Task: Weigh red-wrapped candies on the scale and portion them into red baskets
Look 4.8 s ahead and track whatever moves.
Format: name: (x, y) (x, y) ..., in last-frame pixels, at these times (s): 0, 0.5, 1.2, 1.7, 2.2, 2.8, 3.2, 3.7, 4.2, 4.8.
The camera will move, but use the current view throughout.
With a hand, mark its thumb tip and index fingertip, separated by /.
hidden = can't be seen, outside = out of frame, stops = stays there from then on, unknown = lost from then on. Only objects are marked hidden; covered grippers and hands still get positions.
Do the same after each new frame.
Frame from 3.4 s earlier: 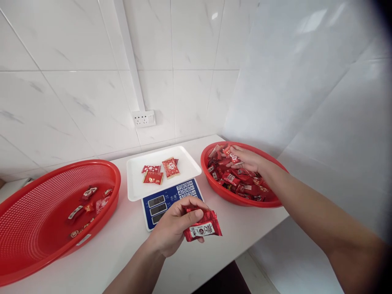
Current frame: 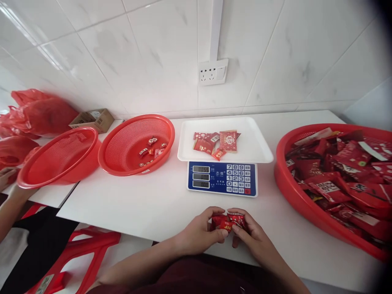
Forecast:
small bunch of red candies: (228, 221) (227, 221) (234, 224) (233, 225) (234, 223) (235, 223) (231, 219) (388, 219) hidden hidden
square orange-red candy packet: (228, 140) (228, 140) (231, 135) (225, 138) (220, 141) stops
left hand: (230, 233)/(227, 214) (226, 228)/(225, 197) (238, 138)/(234, 126) (235, 136)/(230, 130) (212, 129)/(210, 125) (220, 224)/(223, 225) (219, 223)/(221, 218) (217, 213)/(223, 207) (196, 172)/(200, 164) (225, 148)/(224, 133)
right hand: (232, 221)/(227, 212) (223, 223)/(221, 213) (232, 221)/(227, 208) (230, 223)/(225, 207) (233, 222)/(228, 207) (232, 218)/(230, 205) (227, 218)/(225, 207) (349, 208)/(355, 193) (250, 214)/(243, 207) (223, 219)/(218, 217)

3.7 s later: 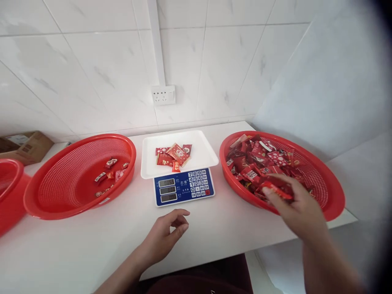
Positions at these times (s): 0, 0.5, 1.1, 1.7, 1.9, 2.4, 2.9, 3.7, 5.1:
red plastic mesh basket: (9, 194) (9, 194) (9, 194) (15, 191) (47, 185) (61, 180) stops
square orange-red candy packet: (178, 154) (178, 154) (178, 154) (178, 154) (178, 154) (178, 154) (178, 154) (178, 154) (181, 145)
red polka-dot candy packet: (162, 151) (162, 151) (162, 151) (162, 151) (162, 151) (162, 154) (151, 151) (91, 171) (91, 171)
left hand: (185, 224)/(190, 216) (160, 189)/(164, 181) (184, 161)/(182, 148) (94, 170)/(81, 165) (116, 168)/(109, 161) (170, 165)/(165, 143) (157, 160)/(152, 142) (138, 167)/(132, 152) (186, 150)/(179, 140)
right hand: (260, 189)/(261, 178) (211, 214)/(205, 210) (193, 227)/(188, 227) stops

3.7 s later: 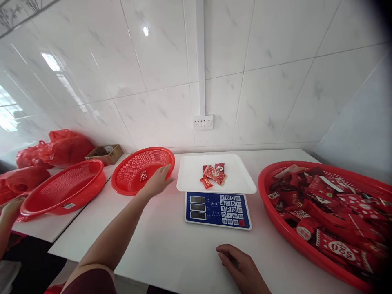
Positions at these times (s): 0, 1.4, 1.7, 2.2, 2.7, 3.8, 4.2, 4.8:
square orange-red candy packet: (214, 174) (216, 165) (166, 151) (150, 179) stops
left hand: (177, 177)/(173, 164) (220, 170)/(214, 160) (174, 153)/(167, 146) (133, 164)/(124, 155) (205, 228)/(204, 204) (224, 258)/(233, 238) (227, 260)/(234, 242) (227, 258)/(237, 243)
right hand: (219, 253)/(215, 253) (221, 253)/(216, 254) (220, 254)/(216, 255) (221, 256)/(216, 254) (319, 225)/(307, 214) unknown

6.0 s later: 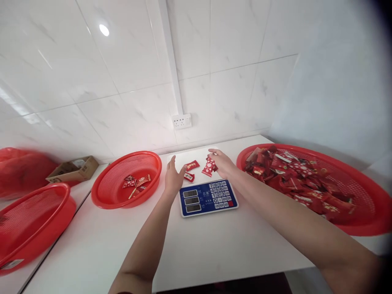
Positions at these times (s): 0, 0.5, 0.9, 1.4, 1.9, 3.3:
red candy packets: hidden hidden hidden hidden (239, 196) (213, 168)
left hand: (186, 165)/(175, 156) (247, 205)/(263, 185) (229, 211)/(231, 188) (231, 215)/(233, 196) (240, 200)/(235, 189) (214, 222)/(217, 214)
right hand: (208, 153)/(206, 151) (233, 150)/(233, 140) (272, 166)/(267, 159) (275, 162)/(271, 153) (237, 192)/(232, 182) (298, 206)/(287, 196)

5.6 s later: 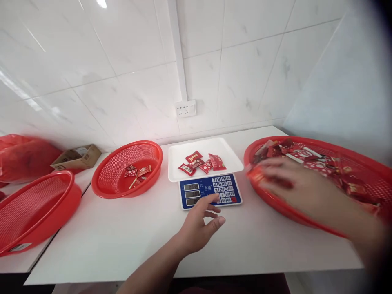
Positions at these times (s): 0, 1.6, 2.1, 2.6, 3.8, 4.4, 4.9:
red plastic mesh basket: (34, 212) (34, 212) (34, 212) (34, 212) (34, 212) (34, 212) (3, 228)
red plastic mesh basket: (128, 170) (128, 170) (128, 170) (128, 170) (128, 170) (124, 170) (101, 168)
dark red candy with white lettering: hidden (217, 216) (214, 219) (214, 207) (232, 234) stops
left hand: (222, 218)/(221, 197) (227, 220)/(225, 209) (218, 215)/(215, 215) (215, 209)/(214, 202) (201, 233)/(205, 225) (136, 184)/(135, 178) (68, 209)/(46, 205)

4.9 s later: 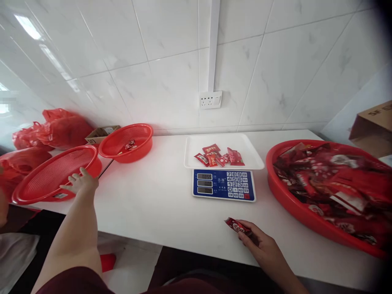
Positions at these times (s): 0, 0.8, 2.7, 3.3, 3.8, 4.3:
red plastic mesh basket: (58, 175) (136, 198) (148, 215) (148, 215) (145, 213) (142, 162)
red plastic mesh basket: (127, 144) (127, 144) (101, 163) (95, 162) (85, 160) (85, 160)
left hand: (98, 173)/(84, 167) (178, 222)/(173, 214) (110, 182)/(101, 188) (99, 176)/(95, 180) (129, 169)/(123, 163) (116, 165)/(109, 164)

